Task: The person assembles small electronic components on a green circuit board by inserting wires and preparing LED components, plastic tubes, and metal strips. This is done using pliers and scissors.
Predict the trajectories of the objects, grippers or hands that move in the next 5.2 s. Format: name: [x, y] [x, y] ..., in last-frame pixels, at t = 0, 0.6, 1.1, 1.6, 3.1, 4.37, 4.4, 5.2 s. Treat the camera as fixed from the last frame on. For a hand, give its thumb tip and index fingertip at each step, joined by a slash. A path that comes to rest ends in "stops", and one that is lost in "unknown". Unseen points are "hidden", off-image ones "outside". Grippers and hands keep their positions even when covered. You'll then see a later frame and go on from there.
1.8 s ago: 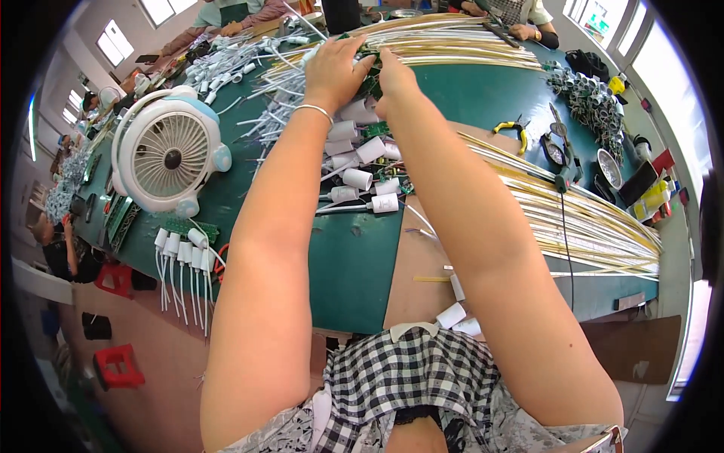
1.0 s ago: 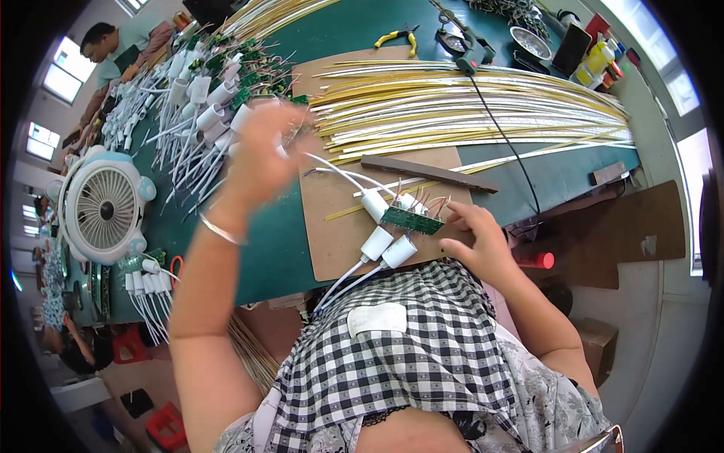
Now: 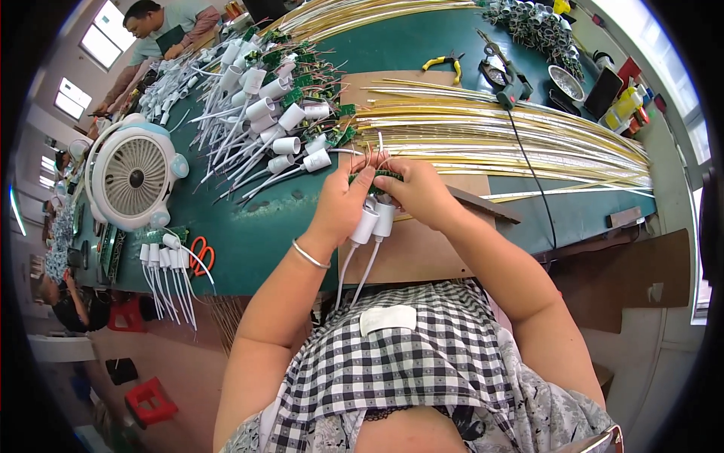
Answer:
long green circuit board with white sockets: [165, 248] [165, 248] [165, 248] [165, 248] [166, 243] [213, 211] [230, 199] [340, 261]
short green circuit board with white sockets: [377, 198] [235, 145] [252, 43] [252, 12] hidden hidden hidden hidden
left hand: [372, 167]/[378, 156] [205, 89]/[221, 67] [248, 14]/[238, 4] [256, 15]/[241, 5] [148, 255]/[151, 253] [139, 255]/[134, 208] [154, 246]/[145, 199] [299, 317]/[302, 323]
right hand: [377, 180]/[375, 173] [211, 111]/[216, 102] [238, 19]/[237, 19] outside [227, 196]/[229, 192] [309, 267]/[288, 227] [324, 242]/[307, 221] [402, 242]/[367, 211]

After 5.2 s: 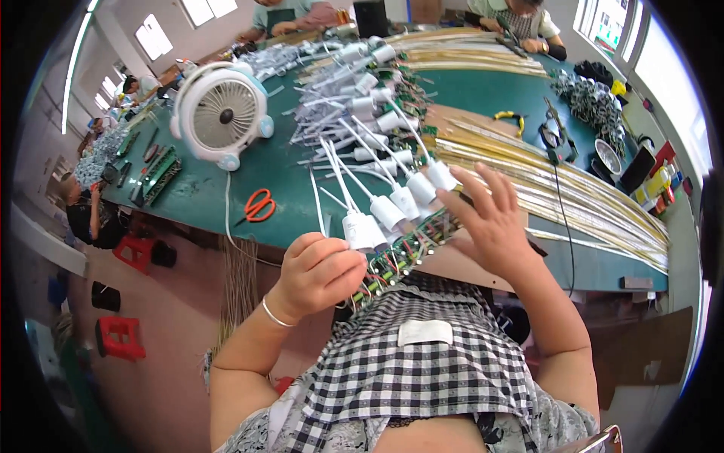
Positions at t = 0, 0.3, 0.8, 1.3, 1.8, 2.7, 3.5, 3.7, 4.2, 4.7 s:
long green circuit board with white sockets: [402, 238] [385, 247] [377, 237] [408, 237] [423, 219] [428, 231] [434, 230] [437, 223] [412, 178] [406, 200]
left hand: [354, 268]/[358, 270] [368, 276]/[361, 271] [377, 276]/[348, 272] [384, 268]/[387, 268] [389, 273]/[391, 268] [398, 273]/[399, 276] [395, 270]/[394, 269] [393, 265]/[394, 261] [359, 228]/[361, 229] [355, 194]/[357, 178]
right hand: [456, 238]/[442, 196] [411, 313]/[389, 275] [396, 305]/[373, 289] [454, 317]/[447, 307] [425, 286]/[415, 276] [460, 273]/[448, 255] [487, 293]/[485, 269] [432, 299]/[430, 276] [443, 336]/[454, 328] [445, 198]/[410, 164]

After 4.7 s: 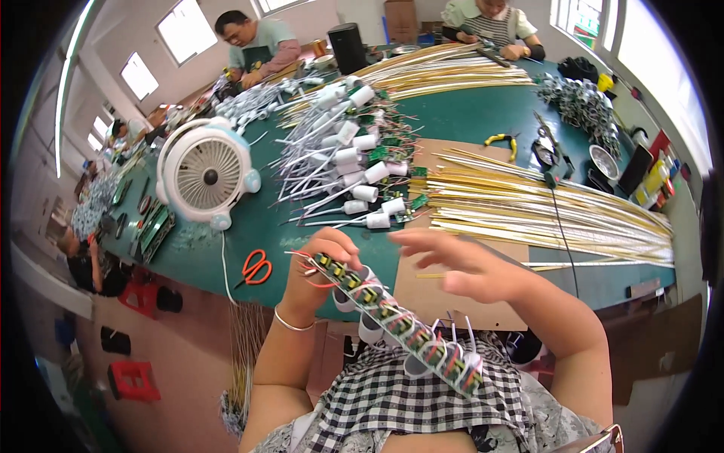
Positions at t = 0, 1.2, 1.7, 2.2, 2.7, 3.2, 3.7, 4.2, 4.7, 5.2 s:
long green circuit board with white sockets: [394, 323] [404, 298] [410, 297] [411, 299] [419, 297] [414, 299] [418, 301] [429, 314] [445, 309] [436, 312]
left hand: [347, 277]/[348, 259] [392, 262]/[400, 250] [408, 264]/[404, 251] [410, 265]/[404, 251] [414, 266]/[409, 254] [401, 276]/[401, 256] [409, 279]/[405, 262] [407, 285]/[399, 267] [411, 291]/[403, 276] [406, 285]/[402, 278]
right hand: [439, 281]/[401, 237] [464, 246]/[463, 243] [462, 262]/[465, 252] [426, 311]/[434, 300] [450, 310]/[447, 298] [450, 327]/[434, 305] [438, 344]/[439, 337] [496, 341]/[496, 317] [482, 342]/[482, 335] [492, 327]/[468, 333]

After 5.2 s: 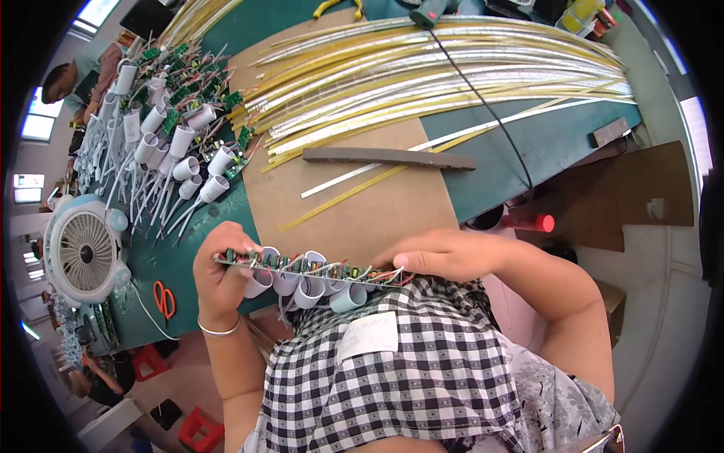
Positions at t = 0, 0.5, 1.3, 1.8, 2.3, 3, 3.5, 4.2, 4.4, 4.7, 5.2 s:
long green circuit board with white sockets: [309, 275] [329, 256] [313, 248] [308, 239] [286, 232] [292, 215] [295, 210] [282, 199] [279, 193] [244, 210] [243, 204]
left hand: [253, 264]/[246, 256] [281, 217]/[278, 206] [260, 213]/[256, 204] [262, 207]/[259, 198] [232, 197]/[232, 184] [244, 186]/[240, 178] [250, 183]/[247, 176] [249, 171]/[251, 168] [254, 172]/[240, 167] [201, 192]/[197, 158] [217, 191]/[217, 180]
right hand: [397, 262]/[378, 268] [423, 255]/[423, 245] [344, 231]/[332, 191] [308, 202]/[319, 195] [238, 199]/[229, 166] unknown

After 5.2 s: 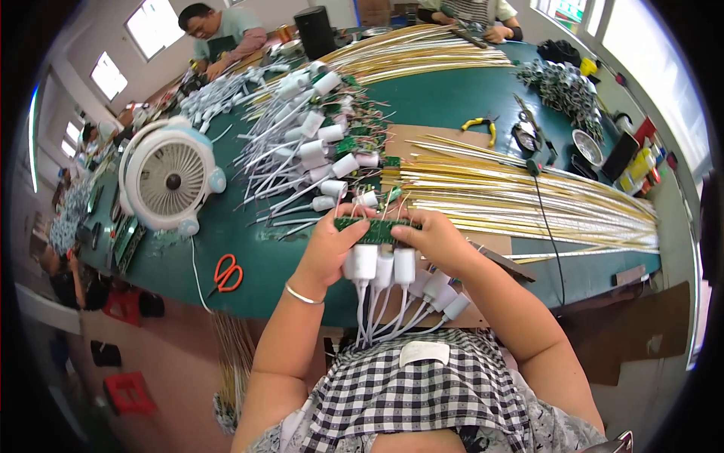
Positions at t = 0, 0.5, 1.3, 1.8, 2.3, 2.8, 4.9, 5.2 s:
long green circuit board with white sockets: [378, 241] [370, 237] [363, 244] [365, 252] [254, 116] [302, 83] hidden hidden
green circuit board section with white sockets: [441, 288] [441, 288] [441, 288] [441, 288] [441, 288] [441, 288] [423, 263] [418, 265]
left hand: [367, 221]/[368, 213] [365, 212]/[367, 209] [345, 208]/[354, 209] [340, 209]/[360, 203] [254, 47]/[257, 27] [313, 50]/[301, 45] [415, 231]/[423, 223] [414, 219]/[431, 216]
right hand: [391, 228]/[387, 218] [370, 225]/[369, 219] [352, 224]/[365, 222] [347, 237]/[345, 223] [245, 67]/[245, 69] [355, 57]/[357, 50] [417, 240]/[415, 229] [406, 249]/[404, 240]

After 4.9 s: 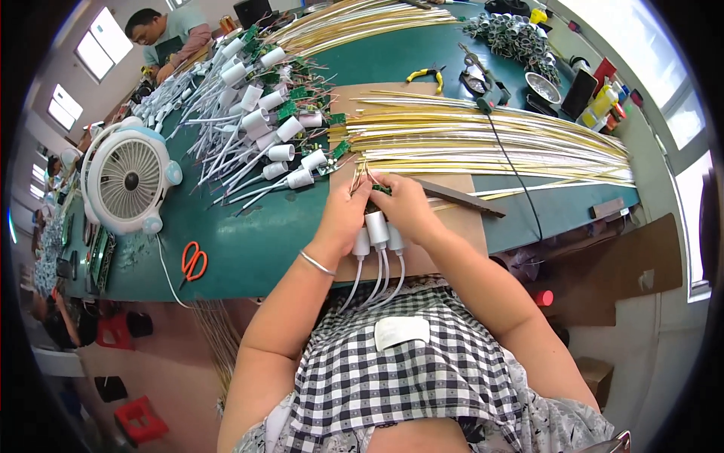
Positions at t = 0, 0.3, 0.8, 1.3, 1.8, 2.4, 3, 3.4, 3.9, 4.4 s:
green circuit board section with white sockets: [379, 212] [373, 213] [267, 160] hidden hidden hidden hidden hidden hidden hidden
white and blue desk fan: [130, 179] [130, 179] [130, 179] [130, 179] [130, 179] [141, 213] [134, 213] [142, 205] stops
dark flat metal bar: [455, 196] [455, 196] [455, 196] [455, 196] [455, 196] [455, 196] [455, 196] [431, 192] [480, 124] [388, 92]
left hand: [366, 181]/[373, 174] [360, 167]/[379, 164] [287, 81]/[238, 39] [314, 168]/[302, 117] [83, 209]/[74, 230] [84, 239]/[91, 241] [115, 230]/[90, 226] [366, 207]/[375, 166] [400, 166]/[398, 129] [401, 164]/[398, 129]
right hand: [369, 190]/[366, 180] [359, 201]/[356, 193] [255, 116]/[256, 111] [308, 97]/[331, 60] [290, 155]/[269, 137] [290, 154]/[269, 138] [334, 178]/[308, 150] [439, 207]/[439, 190] [487, 142]/[492, 137] [382, 95]/[380, 93]

